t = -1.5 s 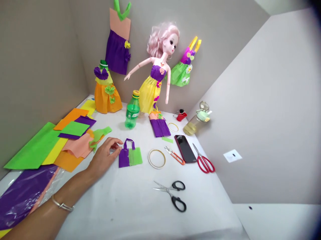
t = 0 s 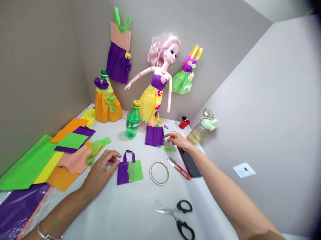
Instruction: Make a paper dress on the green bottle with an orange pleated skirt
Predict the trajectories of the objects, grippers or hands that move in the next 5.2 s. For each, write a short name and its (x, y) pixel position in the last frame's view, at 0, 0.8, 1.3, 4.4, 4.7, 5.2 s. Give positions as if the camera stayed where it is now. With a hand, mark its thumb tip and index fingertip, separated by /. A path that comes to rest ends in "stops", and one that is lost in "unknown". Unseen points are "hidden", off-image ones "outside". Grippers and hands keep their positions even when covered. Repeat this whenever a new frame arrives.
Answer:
left hand: (118, 160)/(120, 158) (118, 160)/(121, 159) (119, 161)/(121, 159) (119, 165)/(118, 162) (119, 167)/(119, 167) (122, 160)/(120, 162)
right hand: (165, 141)/(165, 139) (167, 149)/(168, 147) (177, 156)/(177, 159) (171, 206)/(161, 194) (145, 164)/(142, 155) (139, 159)/(135, 152)

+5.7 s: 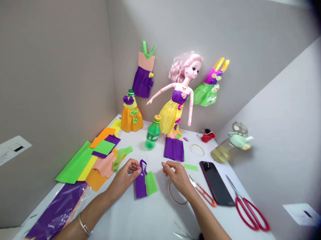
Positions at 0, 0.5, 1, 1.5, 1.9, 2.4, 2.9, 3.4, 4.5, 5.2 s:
purple and green paper bodice with straps: (146, 183) (146, 186) (146, 189) (146, 187) (145, 186) (146, 188) (149, 191) (153, 196) (153, 192) (138, 128)
left hand: (142, 170)/(140, 168) (140, 171)/(139, 161) (146, 175)/(146, 175) (136, 165)/(135, 174) (139, 167)/(141, 159) (144, 165)/(148, 165) (145, 182)/(153, 165) (146, 188)/(147, 182) (148, 181)/(146, 179) (138, 119)/(133, 118)
right hand: (165, 164)/(163, 173) (156, 166)/(153, 167) (149, 174)/(151, 177) (155, 165)/(152, 170) (155, 170)/(150, 169) (153, 174)/(150, 169) (155, 185)/(155, 182) (157, 186)/(157, 182) (159, 176)/(156, 173) (149, 136)/(157, 129)

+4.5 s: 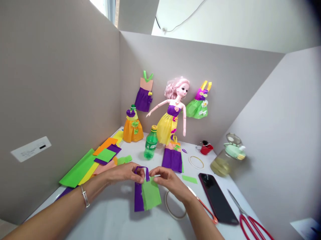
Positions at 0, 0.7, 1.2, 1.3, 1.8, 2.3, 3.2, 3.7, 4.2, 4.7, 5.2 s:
purple and green paper bodice with straps: (147, 194) (136, 132) (148, 124) (149, 128) (152, 144) (153, 147) (151, 148) (151, 149) (152, 150) (154, 151) (154, 151)
green plastic bottle with yellow cap: (151, 143) (151, 143) (148, 157) (149, 158) (149, 161) (149, 161) (149, 161) (150, 162) stops
left hand: (143, 183)/(142, 181) (137, 126)/(133, 125) (149, 118)/(146, 117) (151, 122)/(148, 121) (154, 142)/(151, 140) (155, 144)/(160, 137) (153, 145)/(160, 130) (155, 146)/(162, 131) (155, 148)/(161, 132) (154, 164)/(156, 140) (147, 154)/(152, 145)
right hand: (153, 178)/(152, 177) (148, 144)/(155, 138) (147, 159)/(152, 150) (147, 160)/(152, 151) (146, 164)/(152, 152) (147, 165)/(152, 153) (146, 166)/(152, 150) (165, 145)/(158, 141) (164, 148)/(159, 146) (165, 150)/(166, 134) (153, 162)/(153, 147)

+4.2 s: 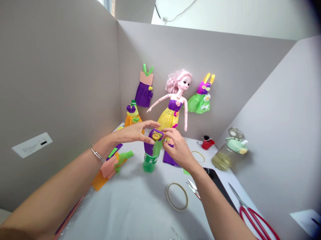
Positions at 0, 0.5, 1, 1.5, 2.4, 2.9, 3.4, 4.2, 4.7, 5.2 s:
left hand: (156, 143)/(162, 127) (155, 159)/(157, 135) (148, 149)/(153, 140) (150, 154)/(153, 141) (151, 155)/(152, 143) (150, 153)/(150, 142) (150, 154)/(151, 143) (152, 155)/(150, 144) (152, 154)/(149, 141) (152, 155)/(151, 144)
right hand: (165, 142)/(160, 141) (166, 144)/(167, 129) (154, 157)/(154, 142) stops

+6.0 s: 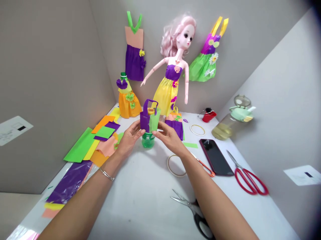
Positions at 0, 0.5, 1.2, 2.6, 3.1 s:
right hand: (153, 131)/(149, 120) (153, 133)/(149, 122) (150, 135)/(148, 125) (150, 131)/(152, 123) (150, 132)/(156, 119)

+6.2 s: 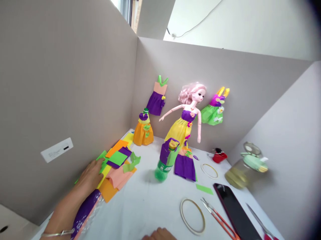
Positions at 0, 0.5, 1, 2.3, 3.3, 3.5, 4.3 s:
large green paper sheet: (99, 160) (99, 161) (118, 182) (166, 193) (171, 193) (166, 196) (104, 174)
left hand: (99, 174)/(105, 161) (98, 174)/(103, 160) (115, 190)/(119, 168) (161, 180)/(158, 183) (167, 189)/(163, 191) (163, 185)/(160, 188) (122, 149)/(120, 146)

